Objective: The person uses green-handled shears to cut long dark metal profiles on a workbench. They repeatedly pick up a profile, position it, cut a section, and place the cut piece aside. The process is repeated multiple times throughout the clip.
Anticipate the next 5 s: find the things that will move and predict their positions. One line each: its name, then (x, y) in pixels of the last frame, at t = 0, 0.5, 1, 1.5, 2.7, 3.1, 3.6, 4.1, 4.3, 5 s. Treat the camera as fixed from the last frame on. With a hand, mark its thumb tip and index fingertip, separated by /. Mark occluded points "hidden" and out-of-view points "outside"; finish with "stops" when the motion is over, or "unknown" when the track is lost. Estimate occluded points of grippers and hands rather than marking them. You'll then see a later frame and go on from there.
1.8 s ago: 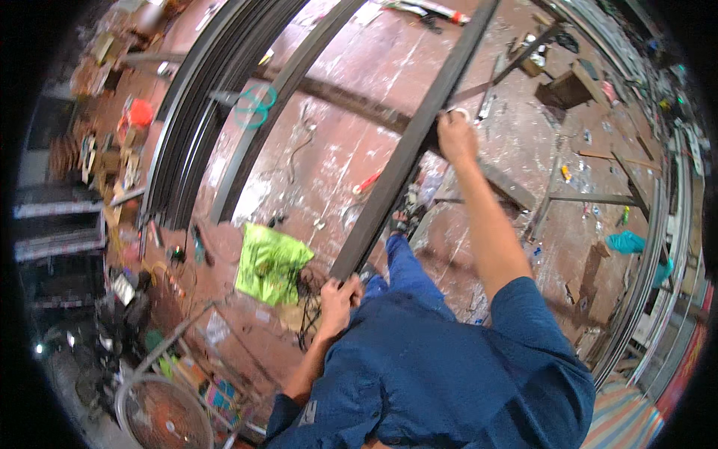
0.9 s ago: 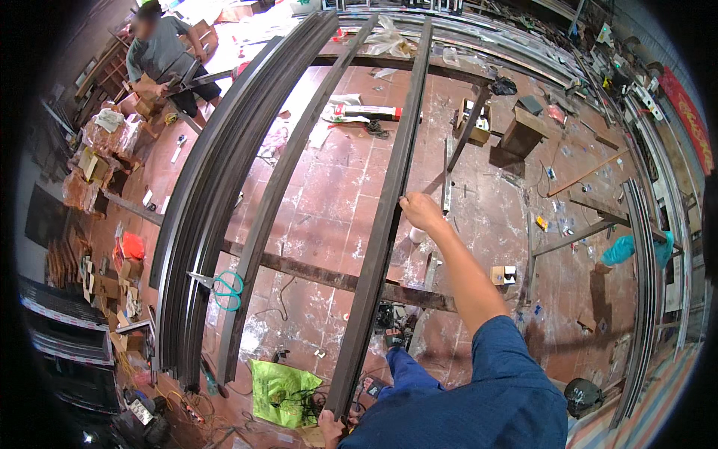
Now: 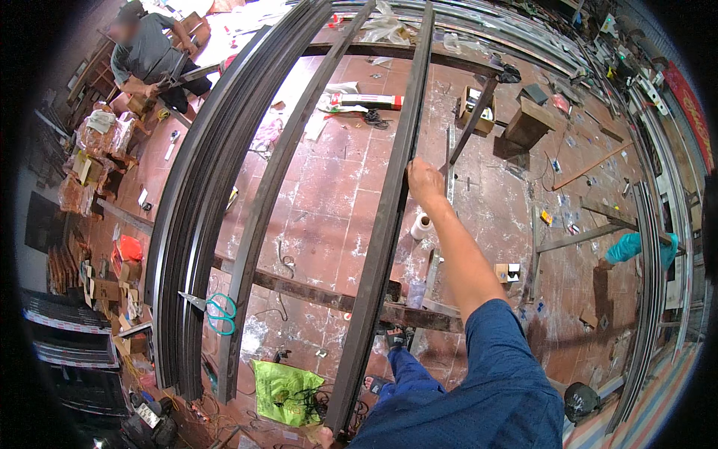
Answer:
long dark metal profile: (393, 196) (389, 295) (382, 305) (388, 287) (385, 201) (385, 193) (385, 189) (380, 210) (374, 208) (363, 283)
left hand: (326, 394)/(337, 393) (338, 432)/(343, 422) (349, 432)/(352, 433) (345, 433)/(347, 425) (326, 413)/(334, 410) (318, 404)/(329, 402) (313, 404)/(326, 402) (306, 422)/(321, 416) (312, 415)/(315, 406) (336, 437)/(344, 440)
right hand: (409, 165)/(414, 169) (423, 158)/(428, 151) (411, 196)/(417, 195) (417, 196)/(420, 191) (399, 196)/(406, 198) (399, 191)/(405, 193) (399, 171)/(405, 174) (390, 219)/(392, 228) (379, 238)/(386, 242) (380, 257)/(393, 251)

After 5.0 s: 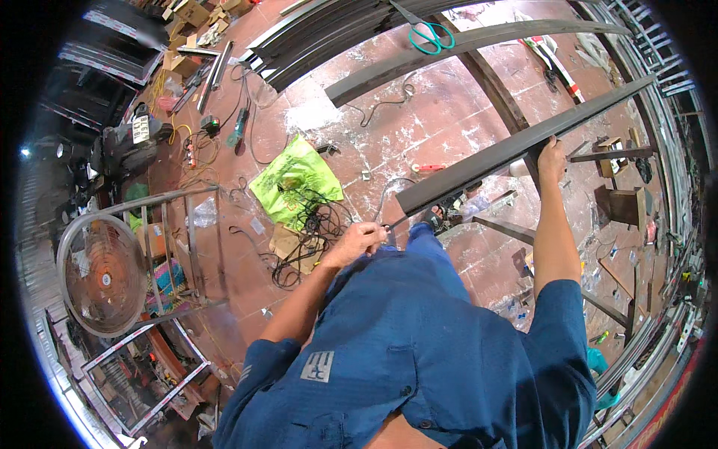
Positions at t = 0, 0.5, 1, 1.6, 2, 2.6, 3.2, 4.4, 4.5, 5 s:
long dark metal profile: (533, 136) (535, 135) (548, 118) (602, 111) (602, 111) (602, 111) (631, 92) (635, 87) stops
left hand: (382, 231)/(380, 242) (387, 219)/(391, 217) (378, 203)/(374, 204) (539, 183)/(524, 160) (546, 192)/(535, 167) (544, 193)/(529, 168) (596, 122)/(578, 100) (622, 100)/(610, 89) stops
right hand: (551, 136)/(552, 144) (544, 142)/(544, 145) (536, 150)/(535, 151) (549, 222)/(542, 208) (586, 203)/(581, 214) (636, 135)/(633, 141) (644, 94)/(643, 95) (642, 87)/(642, 92) stops

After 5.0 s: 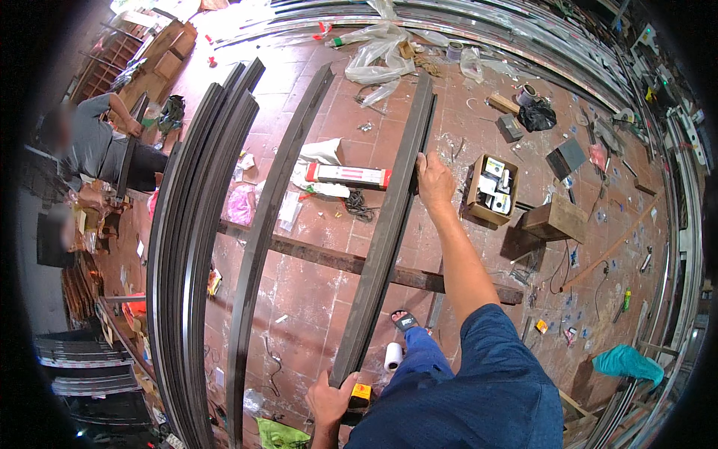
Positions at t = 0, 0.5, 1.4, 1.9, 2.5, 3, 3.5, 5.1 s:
long dark metal profile: (371, 292) (366, 293) (365, 291) (362, 294) (362, 298) (367, 296) (369, 290) (319, 430)
left hand: (355, 376)/(331, 374) (349, 377)/(331, 376) (345, 380)/(327, 379) (340, 382)/(323, 380) (343, 381)/(324, 381) (347, 381)/(325, 382) (352, 386)/(330, 384) outside
right hand: (420, 155)/(428, 165) (416, 169)/(410, 182) (412, 169)/(419, 176) (417, 167)/(422, 175) (414, 159)/(418, 165) (428, 107)/(438, 103) (435, 95)/(435, 98) (359, 388)/(349, 367)

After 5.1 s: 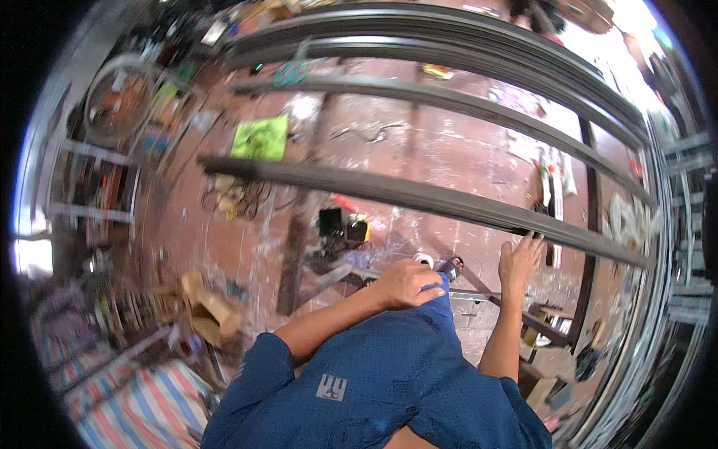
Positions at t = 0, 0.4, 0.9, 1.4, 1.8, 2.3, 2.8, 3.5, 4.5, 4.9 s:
long dark metal profile: (438, 201) (391, 177) (373, 157) (363, 159) (323, 168) (349, 189) (293, 180) (301, 180) (316, 164) (308, 163)
left hand: (446, 291)/(444, 281) (311, 289)/(284, 273) (317, 288)/(282, 271) (280, 301)/(284, 285) (224, 235)/(229, 232) (211, 187)/(217, 186) (210, 180)/(213, 181) (215, 185)/(214, 188) (210, 179)/(215, 178) (210, 181)/(214, 180)
right hand: (512, 241)/(536, 230) (436, 234)/(465, 205) (437, 228)/(467, 198) (379, 215)/(407, 188) (307, 207)/(335, 185) (323, 215)/(345, 198) (334, 214)/(365, 210) (365, 177)/(394, 204) (279, 74)/(306, 61) (283, 69)/(298, 60)

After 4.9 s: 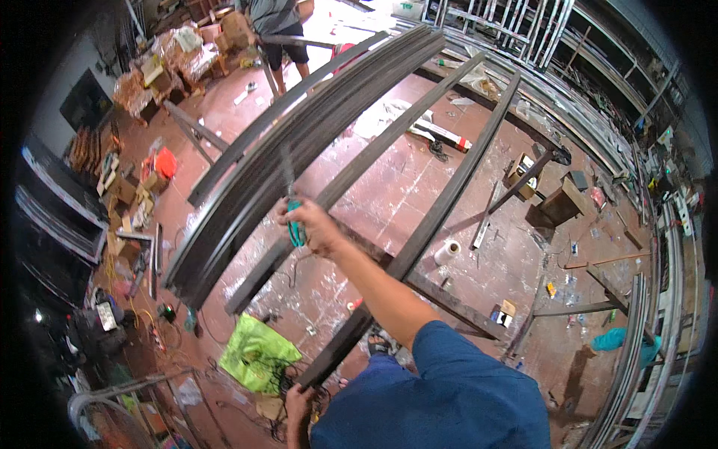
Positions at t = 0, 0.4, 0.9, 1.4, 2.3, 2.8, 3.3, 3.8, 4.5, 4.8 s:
long dark metal profile: (426, 230) (381, 293) (354, 324) (354, 324) (354, 324) (354, 324) (375, 301) (391, 275) (386, 249) (383, 253)
green-handled shears: (293, 211) (428, 313) (382, 424) (364, 409) (356, 400) (368, 405) (417, 365) (397, 305) (385, 293) (382, 290)
thin black rubber seal strip: hidden hidden (314, 390) (316, 385) (310, 388) (296, 393) hidden hidden hidden hidden
left hand: (314, 388)/(314, 384) (320, 386)/(322, 387) (324, 386)/(325, 384) (325, 383)/(328, 382) (323, 384)/(326, 381) (313, 380)/(319, 383) (314, 370)/(322, 373) (310, 373)/(316, 370) (254, 377)/(266, 375) (250, 381)/(265, 381)
right hand: (290, 219)/(287, 204) (427, 318)/(423, 293) (379, 430)/(382, 420) (352, 411)/(366, 410) (345, 407)/(360, 396) (360, 416)/(375, 401) (405, 367)/(415, 367) (382, 308)/(395, 298) (368, 298)/(381, 294) (368, 295)/(377, 289)

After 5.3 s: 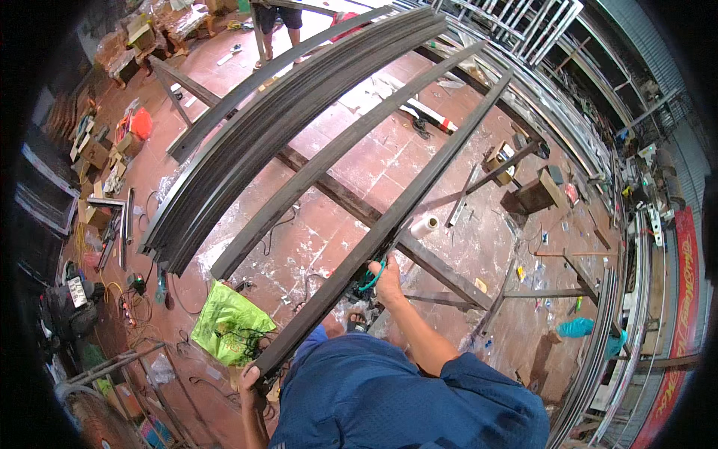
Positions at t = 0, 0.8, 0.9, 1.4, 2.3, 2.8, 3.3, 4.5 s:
long dark metal profile: (393, 222) (318, 173) (302, 173) (303, 143) stops
long dark metal profile: (325, 159) (325, 159) (325, 159) (325, 159) (374, 180) (381, 201) (397, 192) (347, 360)
green-handled shears: (380, 265) (346, 165) (341, 170) (396, 251) (412, 240) (401, 193) (427, 202) (375, 382)
left hand: (256, 367)/(263, 360) (201, 309)/(216, 310) (187, 290)/(203, 293) (199, 286)/(214, 297) (281, 353)/(259, 339) (291, 406)/(267, 398) (292, 396)/(270, 389) (95, 397)/(100, 355)
right hand: (369, 264)/(373, 251) (333, 165)/(334, 158) (329, 163)/(331, 155) (379, 252)/(386, 242) (401, 226)/(401, 230) (394, 179)/(401, 185) (422, 180)/(405, 172) (385, 390)/(371, 381)

